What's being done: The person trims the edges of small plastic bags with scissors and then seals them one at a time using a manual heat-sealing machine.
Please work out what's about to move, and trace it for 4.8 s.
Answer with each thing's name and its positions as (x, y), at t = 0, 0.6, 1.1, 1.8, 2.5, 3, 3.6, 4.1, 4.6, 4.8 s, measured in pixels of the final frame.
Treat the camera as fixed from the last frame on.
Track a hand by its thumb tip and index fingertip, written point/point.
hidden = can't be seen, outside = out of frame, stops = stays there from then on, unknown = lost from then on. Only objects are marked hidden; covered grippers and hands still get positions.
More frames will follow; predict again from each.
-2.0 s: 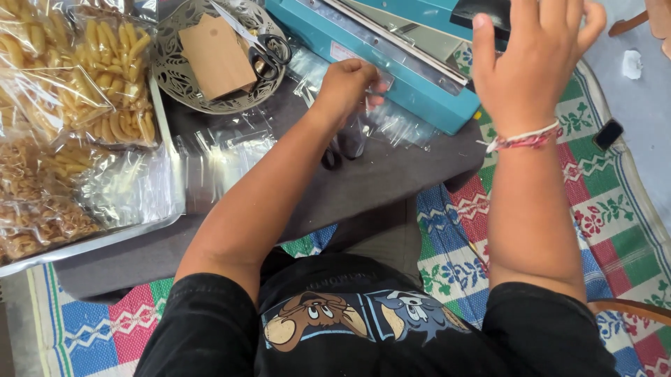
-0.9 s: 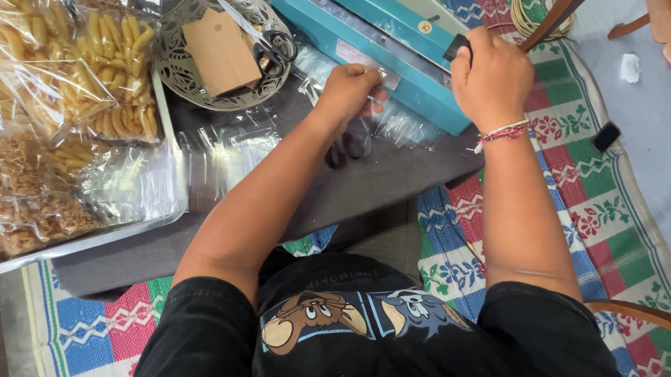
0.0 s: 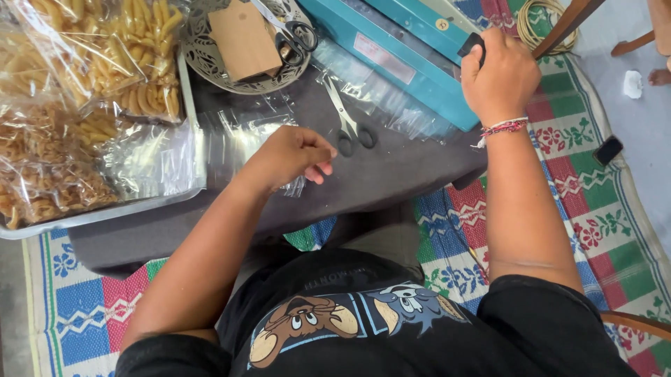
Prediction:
clear plastic bag strip: (362, 115) (371, 104) (372, 104) (347, 102) (395, 101) (387, 101) (387, 98) (392, 97) (375, 118) (368, 132)
left hand: (327, 155)/(333, 159) (331, 147)/(334, 157) (333, 146)/(342, 147) (329, 133)/(321, 154) (408, 67)/(418, 58) (404, 62)/(415, 57) (401, 61)/(414, 57) (395, 68)/(399, 58) (369, 126)/(363, 101) (355, 143)/(354, 125)
right hand: (480, 50)/(485, 45) (491, 27)/(506, 15) (399, 96)/(400, 77) (396, 102)/(373, 76) (380, 151)/(377, 141) (502, 13)/outside (480, 36)/(487, 20) (475, 51)/(482, 37) stops

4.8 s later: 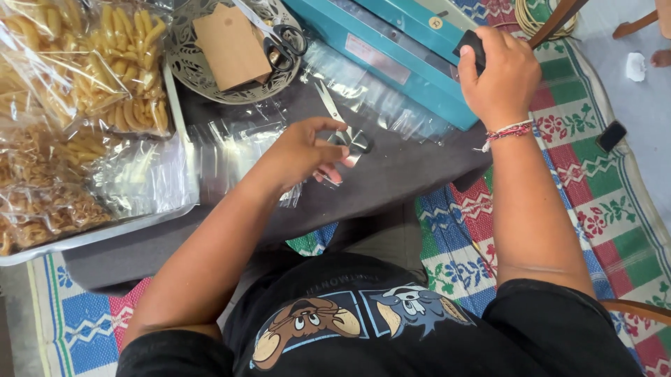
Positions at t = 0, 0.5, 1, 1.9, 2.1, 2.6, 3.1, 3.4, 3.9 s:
clear plastic bag strip: (362, 138) (365, 127) (370, 127) (364, 121) (347, 120) (261, 166) (255, 158) (264, 152) (352, 118)
left hand: (349, 151)/(347, 131) (336, 165)/(341, 158) (336, 165)/(341, 160) (319, 159)/(326, 159) (283, 179)/(289, 187) (163, 196)/(161, 199) (140, 176)/(123, 173) (127, 164)/(109, 149) (330, 135)/(343, 96)
right hand: (469, 48)/(478, 35) (473, 41)/(482, 27) (479, 46)/(505, 16) (399, 75)/(404, 38) (394, 103)/(402, 65) (331, 164)/(328, 132) (327, 162)/(326, 134) (368, 132)/(398, 112) (362, 147)/(362, 115)

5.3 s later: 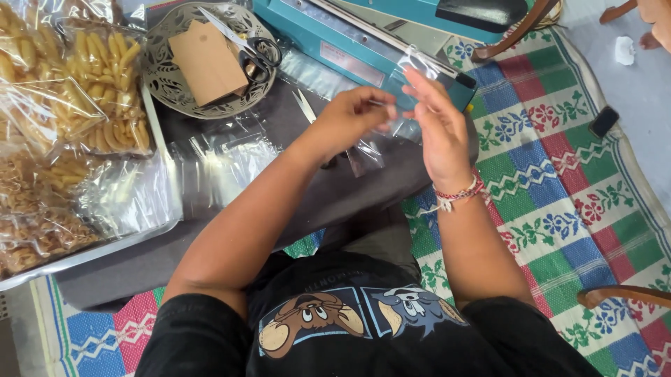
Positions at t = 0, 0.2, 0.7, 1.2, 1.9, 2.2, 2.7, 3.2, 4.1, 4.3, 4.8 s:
clear plastic bag strip: (377, 128) (376, 120) (367, 123) (364, 122) (362, 110) (339, 149) (328, 157) (331, 167) (334, 135) (310, 111) (307, 126)
left hand: (394, 111)/(396, 104) (384, 79)/(388, 84) (375, 58)/(380, 67) (370, 58)/(375, 65) (363, 85)/(360, 90) (340, 139)/(340, 131) (319, 179)/(322, 183) (314, 190)/(319, 193) (309, 178)/(317, 178) (304, 174)/(311, 175) (287, 107)/(323, 135)
right hand: (418, 103)/(412, 72) (411, 93)/(408, 62) (452, 69)/(446, 56) (448, 16)/outside (444, 42)/(446, 42) (447, 45)/(450, 45) (448, 43)/(451, 44) (449, 23)/(452, 16) (367, 55)/(376, 28) (344, 70)/(352, 28) (317, 173)/(307, 149)

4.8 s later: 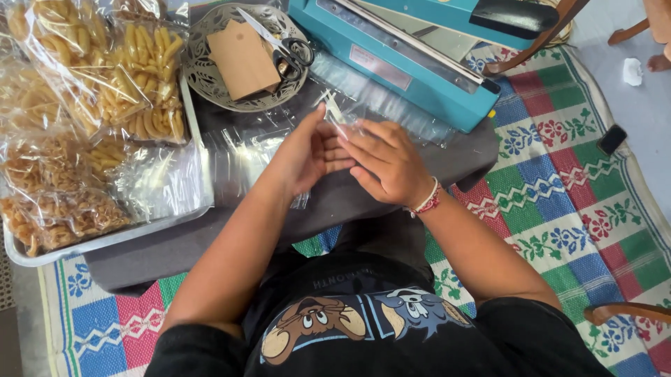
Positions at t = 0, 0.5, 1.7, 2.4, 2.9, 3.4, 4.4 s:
teal heat sealer: (405, 48) (405, 48) (405, 48) (405, 48) (405, 48) (403, 59) (411, 85)
clear plastic bag strip: (340, 124) (351, 138) (398, 140) (362, 167) (362, 169) (366, 171) (367, 166)
left hand: (321, 105)/(352, 134) (362, 110)/(374, 112) (396, 149)/(400, 152) (363, 111)/(369, 113) (361, 113)/(368, 114) (366, 118)/(371, 119) (367, 122)/(372, 125)
right hand: (347, 169)/(339, 145) (359, 205)/(344, 185) (441, 106)/(423, 74) (401, 106)/(400, 85) (432, 112)/(422, 110) (498, 119)/(494, 113) (500, 119)/(490, 113)

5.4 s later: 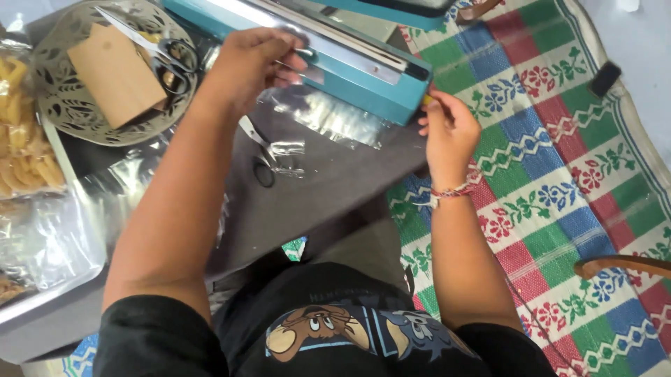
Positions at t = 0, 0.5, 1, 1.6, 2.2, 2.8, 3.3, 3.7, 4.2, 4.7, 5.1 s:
teal heat sealer: (317, 50) (293, 23) (276, 20) (272, 17) (272, 17) (272, 17) (272, 17) (267, 21) (273, 25) stops
clear plastic bag strip: (291, 120) (287, 102) (282, 107) (291, 128) (283, 110) (290, 107) (295, 111) (292, 109) (293, 108) (288, 109) (275, 137)
left hand: (292, 41)/(303, 47) (286, 76)/(298, 88) (281, 75)/(293, 85) (283, 121)/(294, 128) (308, 60)/(304, 41) (307, 34)/(313, 45) (313, 26)/(311, 43) (308, 20)/(304, 42) (310, 21)/(306, 40) (303, 29)/(293, 59) (281, 107)/(279, 126)
right hand: (432, 102)/(429, 93) (487, 29)/(494, 6) outside (316, 60)/(311, 65) (313, 41)/(309, 47) (330, 37)/(330, 22) outside outside (377, 18)/outside (375, 24)/(376, 2) (377, 25)/(379, 5)

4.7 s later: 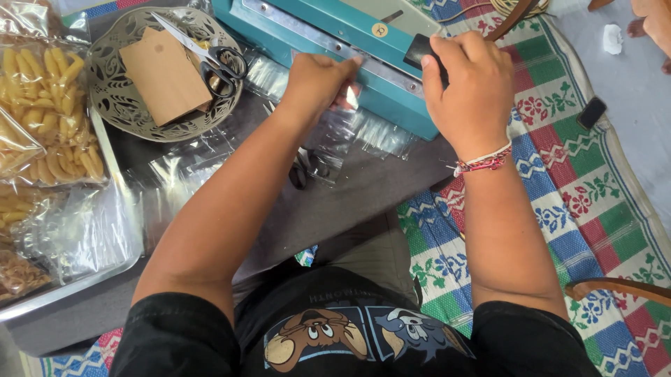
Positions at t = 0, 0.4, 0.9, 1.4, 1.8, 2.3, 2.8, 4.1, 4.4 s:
clear plastic bag strip: (338, 126) (327, 150) (323, 169) (311, 172) (315, 170) (314, 168) (322, 164) (296, 219) (281, 218)
left hand: (361, 57)/(350, 82) (337, 123)/(331, 140) (307, 188)/(303, 209) (286, 204)/(290, 227) (286, 207)/(295, 224) (289, 206)/(302, 221) (290, 211)/(307, 218) (225, 271)/(244, 274) (210, 277)/(229, 275)
right hand: (430, 59)/(432, 40) (430, 60)/(434, 43) (417, 61)/(433, 47) (414, 59)/(433, 45) (414, 52)/(434, 34) (405, 84)/(438, 45) (350, 99)/(356, 68) (372, 173)/(361, 122) (364, 170)/(355, 121)

